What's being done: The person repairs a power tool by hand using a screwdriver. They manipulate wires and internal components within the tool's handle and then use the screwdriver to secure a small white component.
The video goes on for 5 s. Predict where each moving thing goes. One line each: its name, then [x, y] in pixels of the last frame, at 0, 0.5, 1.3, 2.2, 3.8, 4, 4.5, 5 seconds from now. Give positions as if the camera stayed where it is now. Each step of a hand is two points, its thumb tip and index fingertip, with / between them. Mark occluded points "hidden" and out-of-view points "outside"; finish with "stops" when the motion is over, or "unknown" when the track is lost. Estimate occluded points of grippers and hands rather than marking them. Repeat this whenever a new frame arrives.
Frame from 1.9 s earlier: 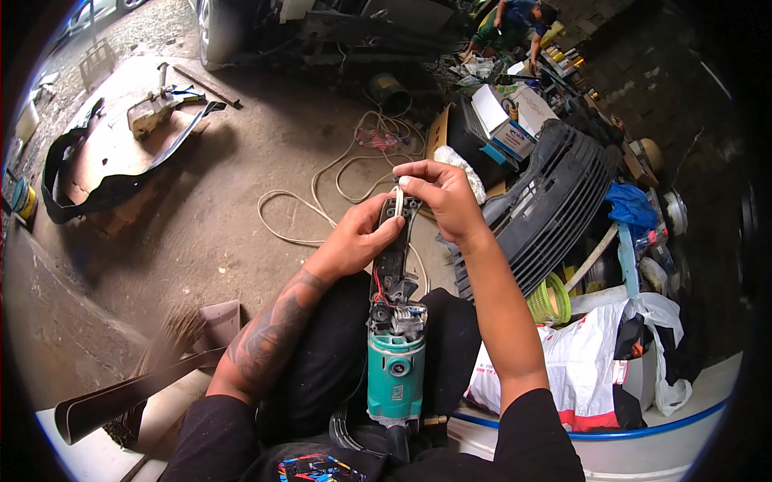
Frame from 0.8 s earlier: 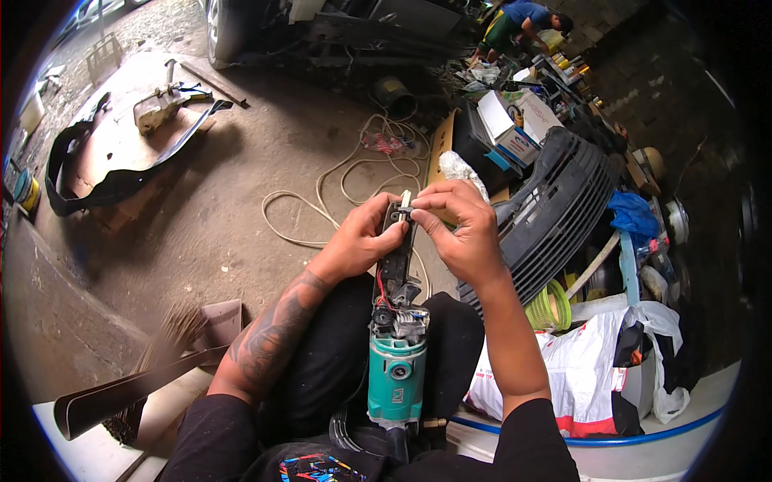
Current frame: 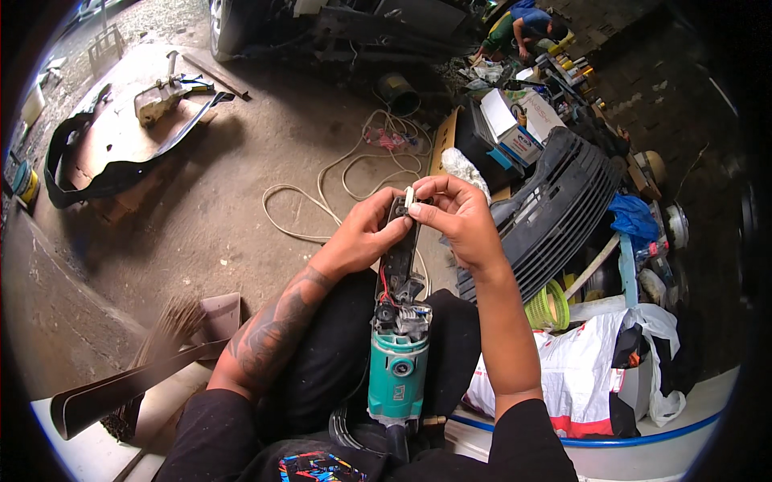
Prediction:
left hand: [411, 218]/[413, 204] [402, 205]/[410, 207] [399, 197]/[410, 206] [395, 196]/[407, 201] [396, 209]/[403, 207] [394, 211]/[397, 208] [389, 209]/[393, 205] [396, 207]/[402, 206]
right hand: [415, 210]/[422, 196] [421, 209]/[421, 194] [422, 204]/[424, 189] [422, 203]/[423, 188] [394, 232]/[393, 208] [389, 228]/[390, 201] [385, 227]/[390, 207] [437, 209]/[435, 205]

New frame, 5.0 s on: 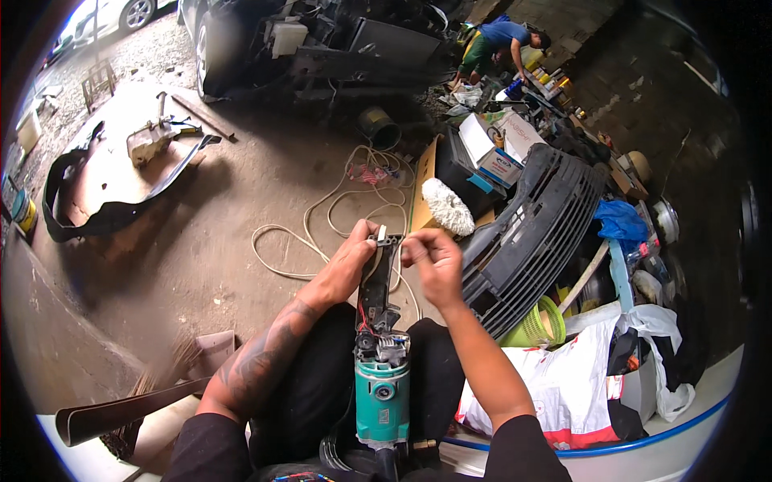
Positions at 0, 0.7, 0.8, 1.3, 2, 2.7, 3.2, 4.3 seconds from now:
left hand: [371, 243]/[378, 242] [377, 246]/[380, 238] [375, 247]/[380, 241] [381, 259]/[388, 245] [384, 253]/[391, 244] [383, 257]/[391, 241] [379, 245]/[389, 242] [380, 246]/[386, 244]
right hand: [411, 242]/[409, 238] [395, 247]/[394, 239] [394, 247]/[393, 240] [395, 243]/[394, 238] [394, 239]/[387, 232] [391, 240]/[389, 232] [393, 238]/[385, 233] [406, 251]/[400, 243]

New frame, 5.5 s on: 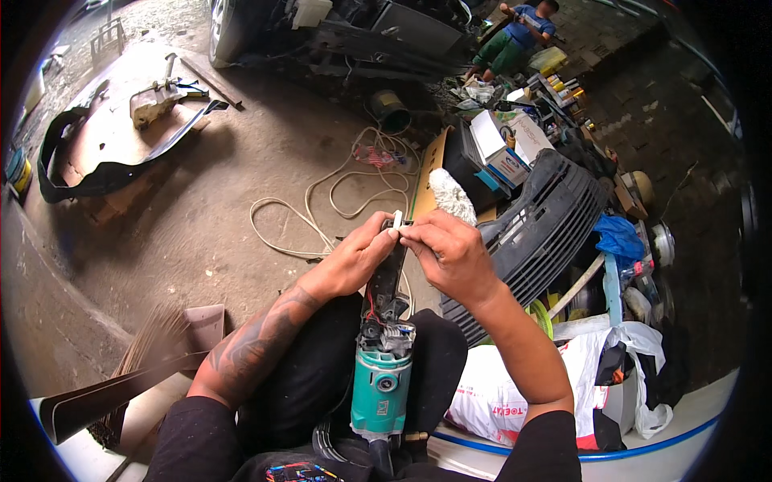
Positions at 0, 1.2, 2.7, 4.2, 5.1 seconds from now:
teal power tool with opened black handle: [384, 342] [384, 342] [321, 328] [374, 341] [383, 342]
long screwdriver: hidden hidden hidden [509, 244] [457, 262]
small white cord end piece: [397, 221] [397, 221] hidden [380, 212] [394, 218]
left hand: [394, 233]/[401, 229] [393, 233]/[393, 234] [299, 205]/[302, 201] [377, 223]/[378, 224] [394, 231]/[389, 229]
right hand: [411, 244]/[409, 233] [412, 244]/[415, 234] [414, 341]/[417, 337] [554, 256]/[559, 237] [518, 278]/[521, 254]

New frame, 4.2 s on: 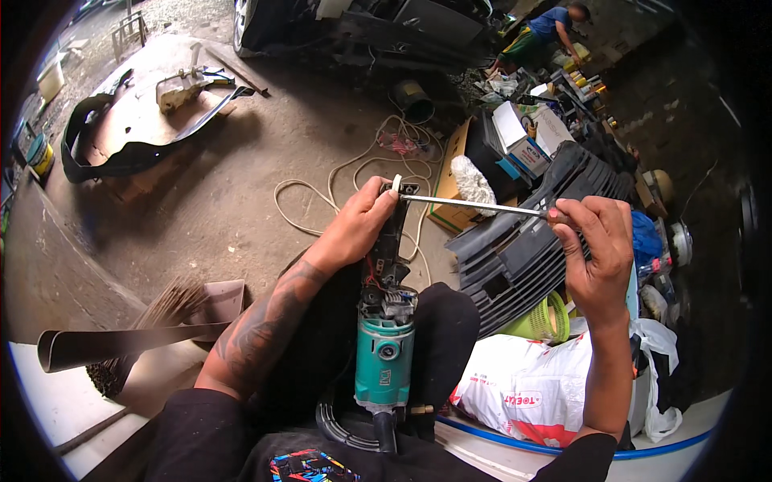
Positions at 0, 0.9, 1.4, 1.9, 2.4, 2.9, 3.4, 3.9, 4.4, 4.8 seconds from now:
long screwdriver: [519, 211] [460, 209] [435, 188] [452, 203] [471, 196] [520, 210] [449, 180] [447, 173] [450, 169] [453, 166]
left hand: [393, 194]/[395, 197] [410, 203]/[406, 202] [406, 199]/[400, 203] [407, 201]/[402, 203] [405, 202]/[399, 207] [399, 196]/[404, 202] [397, 196]/[397, 194] [393, 194]/[385, 192] [452, 117]/[456, 75] [398, 139]/[404, 139]
right hand: [564, 225]/[567, 204] [519, 225]/[520, 200] [473, 178]/[497, 179] [487, 237]/[517, 210] [493, 215]/[530, 212] [562, 231]/[559, 218] [422, 197]/[432, 202] [410, 192]/[432, 197] stops

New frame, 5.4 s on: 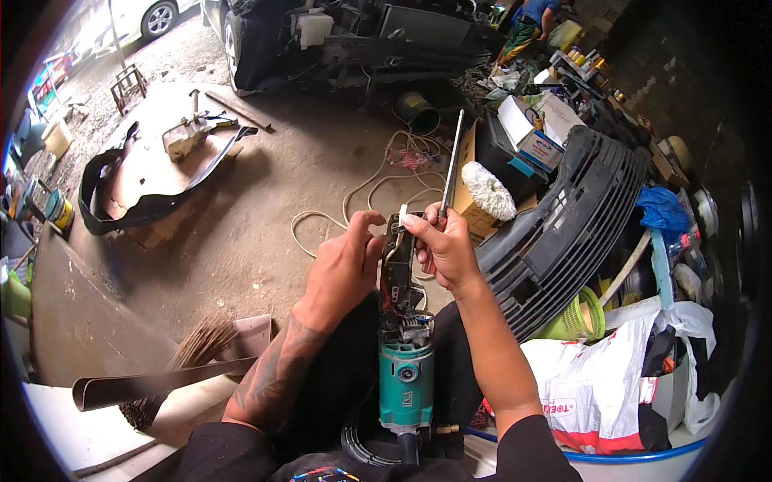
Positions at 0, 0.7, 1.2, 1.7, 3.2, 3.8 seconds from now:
long screwdriver: [448, 193] [448, 189] [450, 189] [449, 189] [535, 201] [498, 232]
left hand: [384, 240]/[378, 220] [380, 229]/[367, 209] [369, 223]/[378, 216] [389, 226]/[392, 215] [406, 226]/[414, 215] [387, 235]/[388, 225]
right hand: [409, 216]/[434, 221] [403, 224]/[430, 220] [404, 222]/[429, 220] [405, 223]/[428, 220] [517, 244]/[513, 239] [580, 252]/[555, 214]

